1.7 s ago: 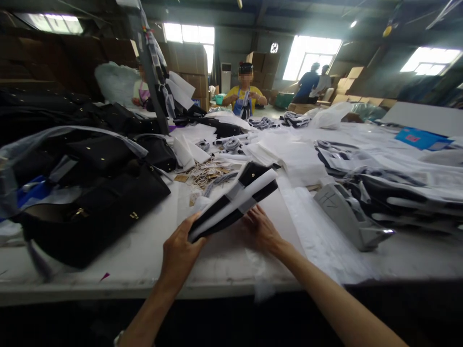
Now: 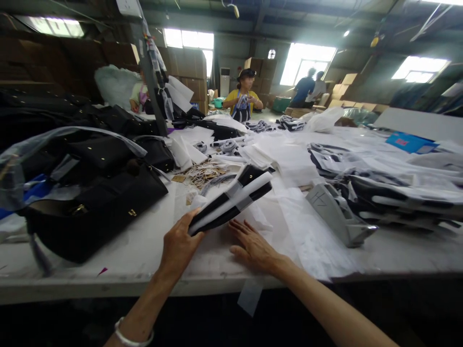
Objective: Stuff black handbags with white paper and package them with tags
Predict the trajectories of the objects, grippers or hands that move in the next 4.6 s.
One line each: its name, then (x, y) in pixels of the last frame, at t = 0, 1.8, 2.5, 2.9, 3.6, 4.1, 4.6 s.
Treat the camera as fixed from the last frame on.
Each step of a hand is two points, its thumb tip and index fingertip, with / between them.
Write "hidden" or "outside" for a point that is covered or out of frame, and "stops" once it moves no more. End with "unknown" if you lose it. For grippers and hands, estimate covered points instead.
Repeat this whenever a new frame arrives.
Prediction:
flat black handbag wrapped in white paper: (231, 200) (221, 214) (233, 218) stops
translucent plastic strip: (252, 284) hidden (222, 185) (219, 192) (217, 179) (224, 213) (227, 219)
left hand: (202, 228)/(199, 209) (215, 240)/(225, 227) stops

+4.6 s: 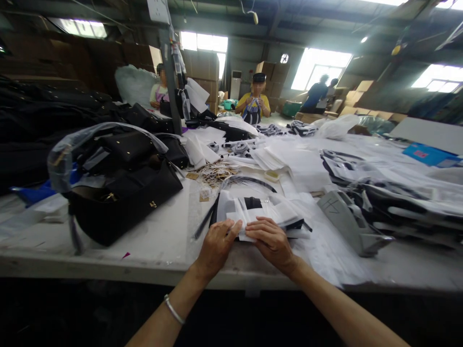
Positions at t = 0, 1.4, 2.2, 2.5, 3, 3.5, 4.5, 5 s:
translucent plastic strip: (242, 217) (242, 223) (239, 213) (241, 215) (245, 250) (241, 216) (245, 213) (247, 211)
left hand: (232, 235)/(241, 223) (229, 235)/(240, 225) (234, 235)/(240, 226) (234, 237)/(242, 230) (235, 240)/(243, 233) (239, 230)/(238, 233) (252, 237)/(252, 227) (250, 237)/(253, 226)
right hand: (252, 237)/(244, 237) (246, 230)/(245, 231) (238, 226)/(234, 222) (256, 271)/(247, 259) (247, 259)/(236, 260) (241, 219)/(245, 223) (320, 190)/(317, 189) (372, 220)/(372, 229)

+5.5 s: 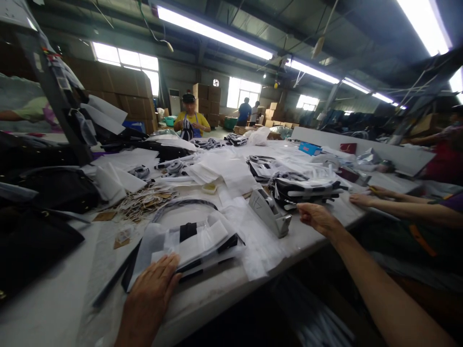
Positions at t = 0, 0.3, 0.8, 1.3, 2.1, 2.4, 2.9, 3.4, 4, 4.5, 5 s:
translucent plastic strip: (172, 243) (169, 244) (151, 249) (119, 264) (134, 243) (127, 243) (128, 241) (144, 234) (149, 229) (157, 227) (154, 231)
piece of clear tape: (294, 211) (292, 223) (297, 220) (165, 270) (153, 249) (146, 240) (149, 243) (155, 237) (161, 233) (164, 230) (160, 233)
left hand: (176, 275)/(178, 258) (176, 274)/(177, 257) (175, 274)/(178, 259) (176, 274)/(178, 260) (173, 276)/(177, 258) (171, 270)/(173, 255) (160, 273)/(175, 261) (175, 265)/(176, 264) (176, 264)/(177, 262) (175, 264)/(175, 265) (177, 267)/(176, 265)
right hand: (294, 205)/(299, 210) (293, 225)/(299, 228) (298, 220)/(306, 223) (194, 274)/(203, 265) (169, 242)/(174, 231) (160, 222)/(161, 223) (169, 234)/(167, 236) (169, 236)/(167, 238) (187, 228)/(169, 233) (189, 202)/(182, 205) (171, 231)/(165, 229)

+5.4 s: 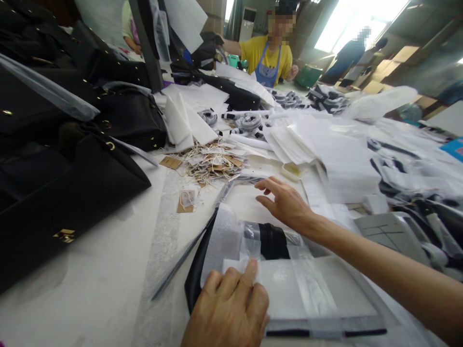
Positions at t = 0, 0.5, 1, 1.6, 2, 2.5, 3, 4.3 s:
translucent plastic strip: (251, 249) (251, 251) (250, 248) (254, 304) stops
piece of clear tape: (251, 241) (253, 245) (250, 288) outside outside hidden hidden hidden
brown hang tag with clear packet: (186, 200) (186, 200) (186, 200) (186, 201) (187, 201) (140, 269) (148, 296) outside
left hand: (264, 301)/(257, 292) (262, 302)/(260, 289) (259, 325)/(264, 314) (194, 210)/(196, 205) (196, 203)/(193, 197) (151, 247)/(150, 235) (125, 247)/(134, 235) outside
right hand: (258, 199)/(254, 193) (237, 249)/(238, 222) (256, 304)/(243, 242) (274, 344)/(246, 279) outside/(250, 305) outside/(185, 256) unknown

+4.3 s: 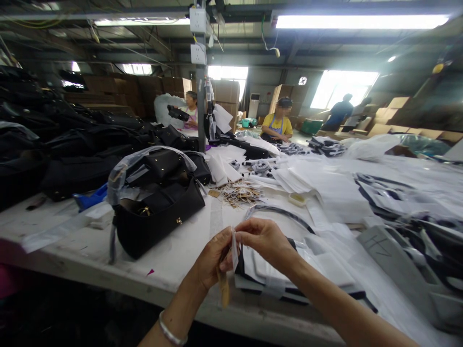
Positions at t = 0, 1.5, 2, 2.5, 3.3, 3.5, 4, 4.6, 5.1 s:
brown hang tag with clear packet: (229, 270) (239, 253) (244, 274) (256, 282) (224, 323) (220, 341) outside outside (283, 339)
left hand: (233, 228)/(236, 245) (228, 250)/(263, 244) (240, 249)/(255, 259) (261, 262)/(262, 268) (233, 300)/(236, 305) (238, 311)/(239, 312) (272, 333)/(272, 340) (290, 337)/(292, 343) (283, 312)/(283, 314)
right hand: (234, 237)/(232, 235) (258, 235)/(257, 229) (260, 251)/(256, 248) (271, 277)/(268, 269) (221, 325)/(234, 300) (222, 335)/(237, 320) outside/(262, 319) outside/(286, 345) (291, 331)/(298, 330)

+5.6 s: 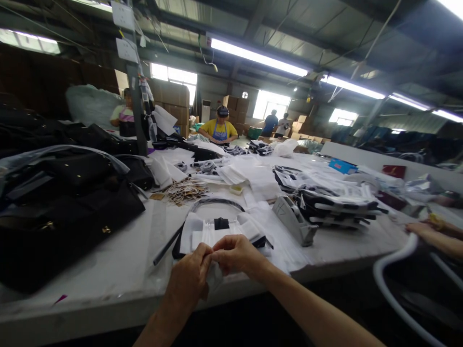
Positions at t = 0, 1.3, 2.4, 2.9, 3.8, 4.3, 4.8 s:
brown hang tag with clear packet: (214, 274) (209, 269) (219, 225) (205, 220) (195, 215) (193, 209) (184, 208)
left hand: (208, 254)/(210, 259) (212, 254)/(211, 251) (184, 221)/(193, 215) (185, 217)/(188, 217) (176, 204)/(177, 209) (179, 204)/(179, 209) (180, 206)/(178, 209)
right hand: (210, 256)/(213, 255) (211, 252)/(214, 260) (197, 217)/(197, 218) (189, 215)/(189, 216) (195, 219)/(188, 212) (191, 217)/(192, 211) (190, 210)/(190, 210)

